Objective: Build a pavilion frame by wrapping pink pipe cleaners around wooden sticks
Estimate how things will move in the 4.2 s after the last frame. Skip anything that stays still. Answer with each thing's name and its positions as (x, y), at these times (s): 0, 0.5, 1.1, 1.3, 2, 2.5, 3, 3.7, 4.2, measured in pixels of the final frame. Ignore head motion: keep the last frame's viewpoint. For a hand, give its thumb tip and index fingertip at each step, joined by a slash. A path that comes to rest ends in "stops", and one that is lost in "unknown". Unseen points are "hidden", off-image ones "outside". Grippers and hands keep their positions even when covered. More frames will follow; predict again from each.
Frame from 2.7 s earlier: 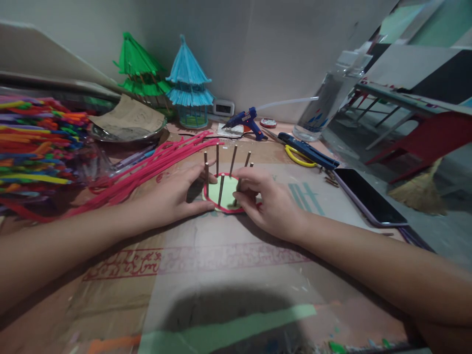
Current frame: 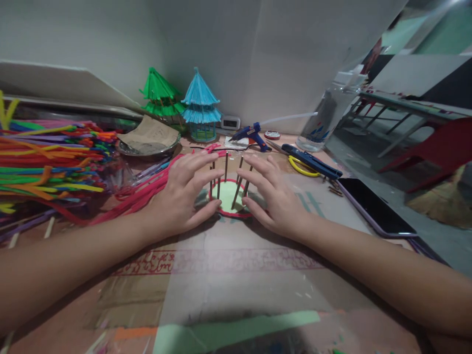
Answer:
left hand: (216, 202)/(228, 174) (216, 201)/(222, 165) (223, 212)/(227, 170) (226, 214)/(230, 170) (228, 219)/(229, 177) (226, 217)/(231, 180) (227, 218)/(231, 181) (222, 207)/(229, 169) (224, 203)/(243, 191)
right hand: (245, 199)/(234, 174) (245, 202)/(235, 174) (244, 202)/(234, 196) (237, 203)/(231, 195) (238, 202)/(241, 210) (235, 204)/(237, 209) (249, 200)/(233, 180) (255, 192)/(257, 194) (255, 180)/(257, 187)

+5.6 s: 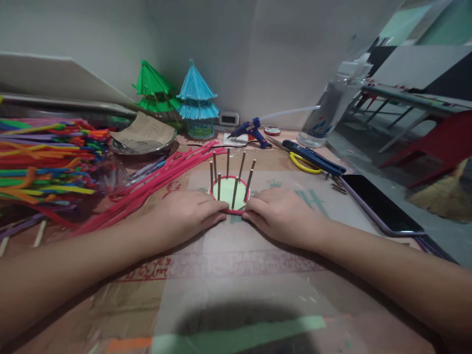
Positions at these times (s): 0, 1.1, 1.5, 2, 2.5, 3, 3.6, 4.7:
round green base with wooden sticks and pink pipe cleaner: (230, 192) (229, 194) (230, 193) (230, 193) (231, 194) (230, 194) (232, 193) (216, 178)
blue utility knife: (313, 157) (313, 157) (313, 157) (304, 153) (302, 156) (276, 171) stops
scissors with yellow and red handles: (298, 158) (298, 158) (298, 158) (298, 158) (296, 157) (295, 156) hidden (280, 196)
left hand: (228, 212)/(224, 210) (225, 212)/(221, 214) (221, 209)/(219, 216) (220, 210)/(221, 215) (221, 211)/(221, 216) (223, 212)/(224, 214) (220, 211)/(218, 213) (209, 194)/(205, 199)
right hand: (241, 213)/(251, 214) (239, 219)/(249, 223) (242, 217)/(251, 220) (304, 161)/(304, 150) (298, 167)/(292, 157) (298, 162)/(299, 155) unknown

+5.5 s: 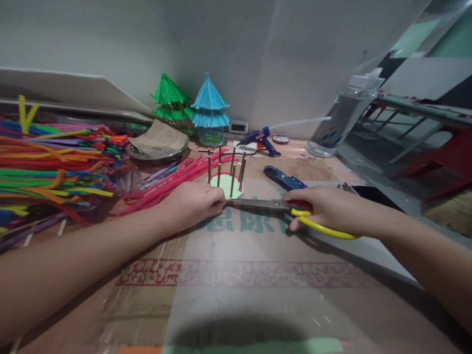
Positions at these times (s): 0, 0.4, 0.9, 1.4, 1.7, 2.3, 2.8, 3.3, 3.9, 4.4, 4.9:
left hand: (220, 198)/(213, 207) (220, 198)/(212, 206) (220, 199)/(214, 205) (220, 199)/(214, 206) (221, 198)/(214, 206) (220, 199)/(214, 205) (221, 199)/(215, 203) (223, 201)/(215, 204) (227, 204)/(224, 204) (223, 200)/(217, 206) (223, 201)/(214, 209)

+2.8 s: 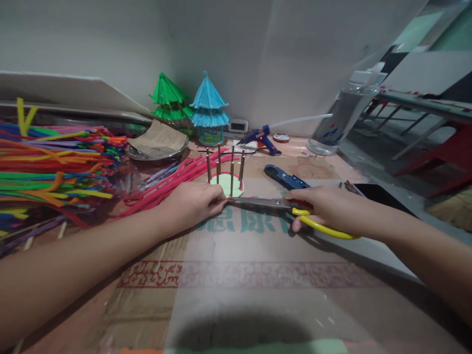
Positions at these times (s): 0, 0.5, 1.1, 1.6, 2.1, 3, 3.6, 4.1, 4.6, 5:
scissors with yellow and red handles: (291, 207) (292, 208) (293, 209) (293, 208) (293, 209) (292, 209) (291, 210) (289, 211) (291, 221) (292, 219)
left hand: (221, 200)/(215, 204) (223, 201)/(216, 205) (227, 204)/(225, 204) (223, 201)/(218, 206) stops
right hand: (297, 219)/(289, 217) (296, 220)/(290, 218) (298, 220)/(291, 218) (297, 220)/(291, 217) (293, 223)/(292, 218) (297, 222)/(291, 218) (296, 222)/(287, 219) (297, 224)/(287, 221) (294, 234)/(290, 231) (293, 233)/(292, 234)

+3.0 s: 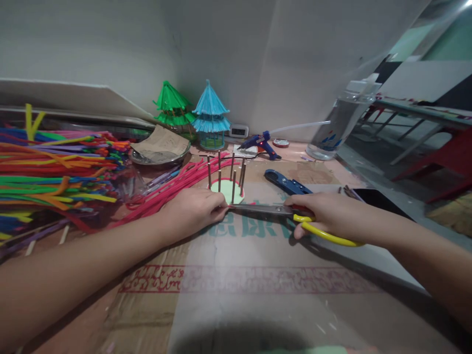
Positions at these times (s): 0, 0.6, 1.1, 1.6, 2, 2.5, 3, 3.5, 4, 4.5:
round green base with wooden sticks and pink pipe cleaner: (226, 191) (226, 191) (226, 190) (227, 191) (226, 191) (226, 191) (227, 191) (242, 200) stops
scissors with yellow and red handles: (293, 213) (291, 214) (290, 216) (291, 226) (292, 224) (292, 226) (350, 205) (311, 175) (300, 174) (300, 174)
left hand: (225, 205)/(215, 211) (224, 206)/(215, 210) (224, 205)/(216, 210) (223, 207)/(218, 211) (225, 206)/(216, 211) (223, 207)/(217, 211) (226, 208)/(225, 209) (229, 216)/(231, 219) stops
right hand: (298, 226)/(292, 223) (297, 227)/(288, 224) (297, 228)/(287, 226) (294, 239)/(291, 235) (293, 237)/(292, 238) (292, 238)/(293, 240) (333, 219)/(322, 202) (309, 181)/(305, 169) (295, 187)/(279, 168) (256, 208)/(240, 183)

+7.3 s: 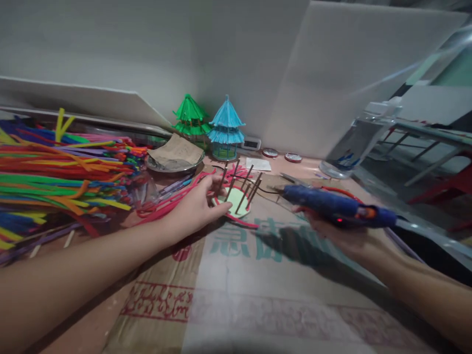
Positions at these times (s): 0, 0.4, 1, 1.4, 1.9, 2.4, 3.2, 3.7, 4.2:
round green base with wooden sticks and pink pipe cleaner: (236, 202) (239, 208) (242, 209) (243, 210) stops
blue hot glue gun: (333, 206) (296, 227) (292, 239) (310, 230) (291, 242) (291, 241) (291, 241) (324, 175) (276, 145)
left hand: (231, 202)/(226, 187) (232, 209)/(228, 198) (236, 210)/(230, 193) (236, 212)/(234, 193) (237, 212)/(234, 189) (238, 213)/(236, 190) (237, 213)/(235, 194) (237, 215)/(233, 204) (237, 216)/(237, 196)
right hand: (304, 205)/(295, 204) (283, 233)/(290, 237) (278, 247)/(284, 236) (289, 235)/(295, 231) (279, 248)/(286, 238) (277, 248)/(287, 238) (277, 246)/(288, 237) (302, 181)/(304, 180) (270, 154)/(272, 157)

